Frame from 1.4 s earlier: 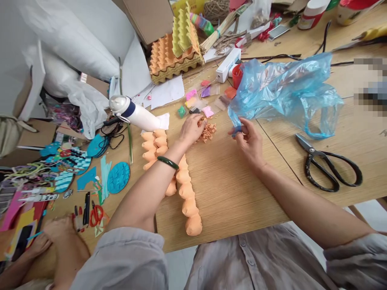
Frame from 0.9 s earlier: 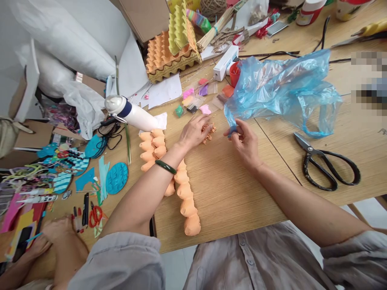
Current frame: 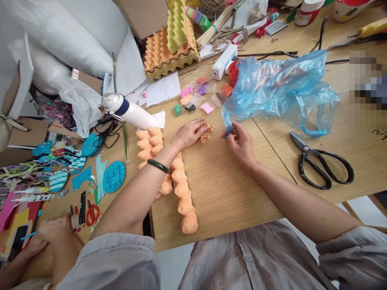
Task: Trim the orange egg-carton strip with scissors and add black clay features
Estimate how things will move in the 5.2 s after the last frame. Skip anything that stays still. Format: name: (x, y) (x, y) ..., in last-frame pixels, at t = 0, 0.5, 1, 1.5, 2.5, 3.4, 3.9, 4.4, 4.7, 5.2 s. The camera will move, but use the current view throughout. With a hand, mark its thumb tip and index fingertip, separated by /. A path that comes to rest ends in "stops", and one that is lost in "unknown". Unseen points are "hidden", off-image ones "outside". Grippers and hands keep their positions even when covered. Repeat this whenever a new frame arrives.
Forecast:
blue plastic bag: (279, 89) (280, 90) (286, 88) (286, 89) (279, 92) (262, 86) (268, 82) (260, 94) (273, 96) (273, 96)
pile of orange carton scraps: (206, 132) (201, 132) (205, 126) (205, 125) (188, 125) (271, 128) hidden hidden hidden hidden
left hand: (207, 127)/(208, 122) (215, 139)/(183, 122) (217, 128)/(192, 113) (208, 122)/(208, 116) (181, 109)/(185, 115) (279, 103)/(279, 111) unknown
right hand: (229, 135)/(224, 123) (229, 135)/(226, 121) (229, 131)/(225, 120) (229, 130)/(225, 121) (242, 135)/(231, 130) (290, 75)/(291, 77) (293, 82)/(305, 88) (272, 103)/(280, 81) (244, 140)/(233, 133) (239, 150)/(226, 146)

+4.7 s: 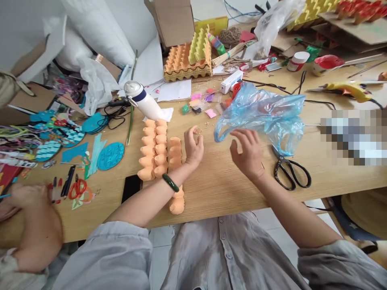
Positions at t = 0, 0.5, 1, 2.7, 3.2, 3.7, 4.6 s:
blue plastic bag: (263, 113) (263, 113) (263, 113) (263, 113) (258, 105) (255, 105) (257, 109)
left hand: (199, 135)/(198, 125) (214, 126)/(208, 118) unknown
right hand: (236, 139)/(229, 132) (231, 148)/(222, 143) (233, 145)/(225, 143) (249, 131)/(253, 117) (274, 115)/(279, 103) (270, 119)/(277, 105) (264, 128)/(274, 112)

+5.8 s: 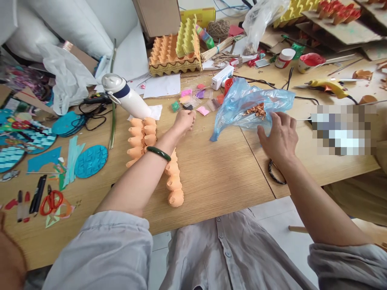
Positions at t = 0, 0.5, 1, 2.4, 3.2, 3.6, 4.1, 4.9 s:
blue plastic bag: (251, 106) (251, 106) (251, 106) (251, 104) (255, 107) (284, 37) (208, 32) (199, 73)
left hand: (194, 111)/(196, 120) (205, 131)/(199, 126) (202, 126)/(204, 128) (251, 114)/(255, 116) (246, 145)/(249, 137) (190, 161)/(193, 153) (168, 167)/(172, 159) (165, 176)/(166, 167)
right hand: (258, 127)/(267, 112) (260, 129)/(268, 114) (257, 127)/(263, 113) (275, 129)/(273, 127) (262, 107)/(262, 106) outside (206, 26)/(213, 21) (212, 86)/(213, 82)

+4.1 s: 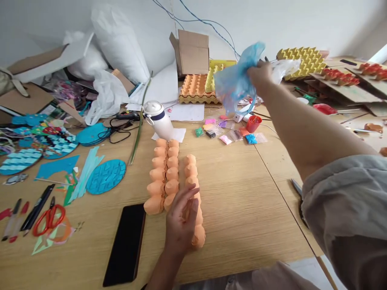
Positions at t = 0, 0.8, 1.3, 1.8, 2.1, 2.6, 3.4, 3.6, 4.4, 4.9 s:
blue plastic bag: (237, 81) (228, 109) stops
single-row orange egg-carton strip: (193, 193) (193, 193) (197, 195) (206, 186) (210, 181) (210, 177) (214, 176) stops
left hand: (197, 199)/(200, 190) (191, 210)/(192, 198) (197, 198)/(190, 180) unknown
right hand: (239, 78)/(244, 75) (241, 122)/(241, 119) (230, 176)/(224, 169) (308, 216)/(303, 204) (309, 202)/(300, 195) (218, 174)/(216, 169) (223, 173)/(217, 169) (219, 176)/(214, 172) (218, 175)/(213, 171) (221, 172)/(215, 171)

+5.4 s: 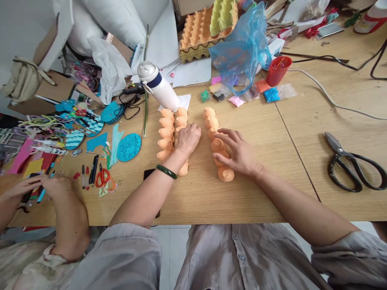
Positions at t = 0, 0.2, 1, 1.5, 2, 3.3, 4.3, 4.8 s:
blue plastic bag: (241, 51) (241, 51) (241, 51) (241, 51) (241, 51) (241, 51) (244, 37) (239, 41)
single-row orange egg-carton strip: (217, 144) (216, 144) (227, 130) (228, 129) (228, 129) (215, 149) stops
left hand: (194, 130)/(197, 133) (195, 129)/(197, 132) (190, 136)/(193, 142) (194, 137)/(196, 143) (204, 146)/(203, 151) (211, 110)/(209, 114) (233, 59)/(237, 59) (229, 52)/(229, 56)
right hand: (214, 154)/(213, 138) (215, 158)/(210, 145) (223, 143)/(221, 136) (223, 142)/(222, 134) (224, 142)/(223, 134) (218, 150)/(212, 141) (232, 140)/(224, 138) (230, 141)/(224, 141)

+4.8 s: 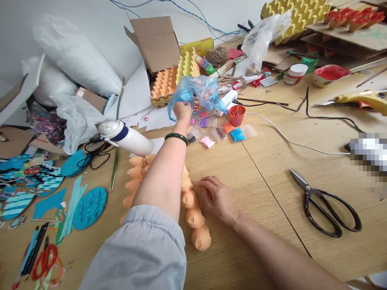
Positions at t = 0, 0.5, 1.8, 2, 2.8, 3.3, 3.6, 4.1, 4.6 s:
green clay packet: (174, 141) (174, 141) (174, 141) (174, 141) hidden hidden hidden (182, 141) (189, 131)
black clay packet: (192, 138) (192, 138) (204, 152) (204, 158) stops
magenta clay packet: hidden hidden (203, 138) (204, 139) (204, 139) (204, 139) (200, 151) stops
purple clay packet: (203, 122) (203, 122) (203, 122) (203, 122) (203, 122) (205, 128) (208, 143) stops

